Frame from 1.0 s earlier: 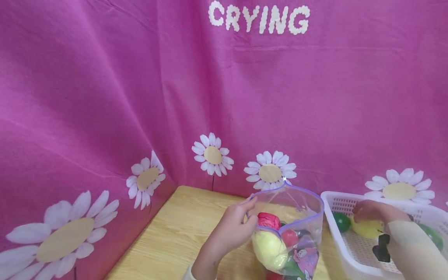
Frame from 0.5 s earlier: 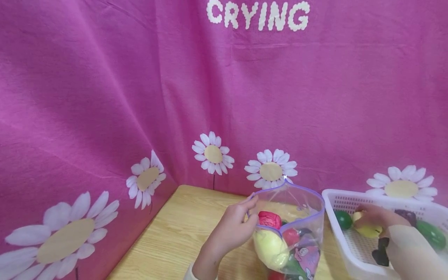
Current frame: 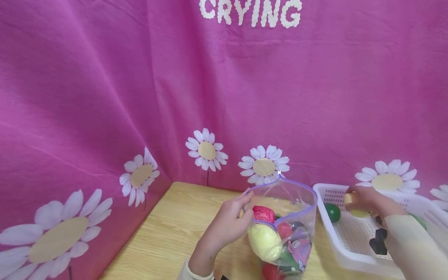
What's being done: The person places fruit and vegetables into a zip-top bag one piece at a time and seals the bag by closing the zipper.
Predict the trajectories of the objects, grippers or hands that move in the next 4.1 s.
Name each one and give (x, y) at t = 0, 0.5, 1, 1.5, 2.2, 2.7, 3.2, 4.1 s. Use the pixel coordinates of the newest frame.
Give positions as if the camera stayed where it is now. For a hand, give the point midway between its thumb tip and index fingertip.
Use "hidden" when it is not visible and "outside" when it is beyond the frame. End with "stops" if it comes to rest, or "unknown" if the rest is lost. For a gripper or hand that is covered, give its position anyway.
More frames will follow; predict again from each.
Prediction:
clear zip-top bag with purple zipper: (282, 228) (283, 232) (285, 233) stops
pale yellow oval fruit: (357, 205) (338, 182) (333, 171) (306, 188) (297, 198) (299, 229) stops
right hand: (343, 198) (327, 182) (320, 168) (294, 183) (287, 194) (295, 194) (298, 198) (331, 189)

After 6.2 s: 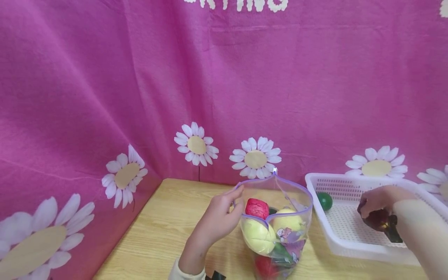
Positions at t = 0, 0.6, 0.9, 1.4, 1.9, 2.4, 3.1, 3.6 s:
clear zip-top bag with purple zipper: (276, 226) (282, 230) (285, 227) (281, 231) (281, 230) (281, 230) (280, 233) (278, 232)
pale yellow oval fruit: (288, 223) (294, 230) (295, 232) (296, 230) (292, 229) stops
dark red wrinkled date: (374, 215) (343, 183) (339, 182) (320, 189) (299, 197) (300, 198) (294, 198) (267, 210)
left hand: (245, 190) (255, 192) (259, 194) (259, 193) (258, 193) stops
right hand: (358, 210) (332, 180) (330, 177) (317, 188) (298, 193) (298, 194) (294, 195) (291, 198)

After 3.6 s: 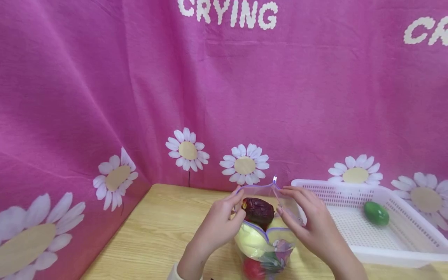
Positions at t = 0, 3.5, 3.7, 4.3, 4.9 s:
green avocado: (376, 213) (353, 193) (334, 180) (310, 187) (289, 195)
right hand: (278, 199) (337, 187) (324, 179) (305, 184) (286, 191)

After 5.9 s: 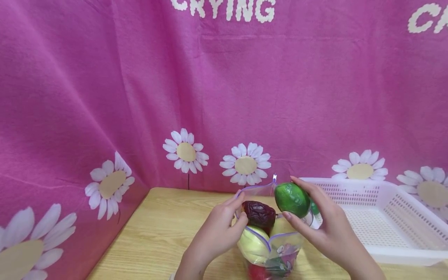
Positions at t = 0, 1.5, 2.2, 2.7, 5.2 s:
dark red wrinkled date: (258, 215) (255, 202) (257, 199) (262, 200) (264, 206)
green avocado: (292, 200) (267, 227) (260, 220) (252, 216) (252, 221)
right hand: (288, 194) (309, 200) (305, 196) (300, 198) (310, 199)

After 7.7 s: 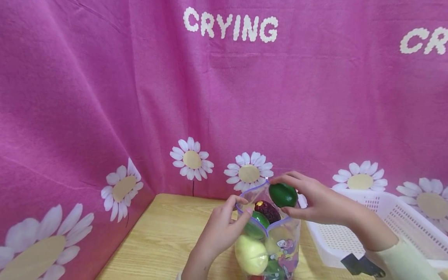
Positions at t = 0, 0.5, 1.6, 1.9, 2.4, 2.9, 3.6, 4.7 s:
dark red wrinkled date: (267, 212) (267, 212) (267, 212) (267, 212) (258, 205) (258, 203) hidden (240, 225)
green avocado: (256, 226) (256, 226) (256, 226) (256, 226) (254, 223) (254, 220) (251, 240) (282, 222)
small dark green lime: (283, 194) (286, 199) (275, 214) (275, 214) (274, 211) (274, 207) (257, 213) (256, 208)
left hand: (252, 204) (253, 204) (253, 205) (247, 197) (240, 193) (235, 190) (231, 202) (226, 195)
right hand: (277, 194) (279, 198) (286, 202) (292, 208) (260, 235) (277, 225) (293, 216) (316, 198)

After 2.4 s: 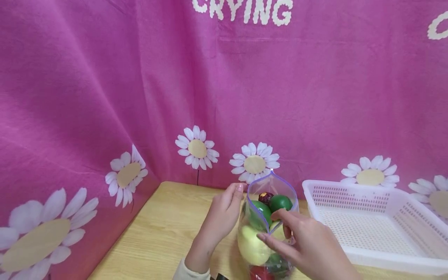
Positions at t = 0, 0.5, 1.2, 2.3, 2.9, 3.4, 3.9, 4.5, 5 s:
clear zip-top bag with purple zipper: (267, 226) (270, 227) (273, 235) (275, 225) (273, 227) (284, 227) (285, 228) (285, 231) (279, 233)
pale yellow oval fruit: (284, 233) (282, 231) (286, 234) hidden (284, 210) hidden hidden hidden hidden
dark red wrinkled date: (266, 199) (265, 197) hidden (245, 217) (247, 223) (244, 229) stops
green avocado: (259, 215) (259, 213) (256, 233) (288, 216) (282, 226) hidden hidden hidden hidden
small dark green lime: (281, 205) (281, 201) (263, 206) (262, 201) (261, 203) hidden hidden hidden hidden
left hand: (246, 185) (241, 182) (236, 194) (231, 187) (235, 194) (238, 206) (239, 210) (232, 213) (243, 207)
right hand: (266, 229) (284, 220) (302, 212) (325, 193) (309, 194) (246, 209) (241, 212) (250, 210) (258, 206)

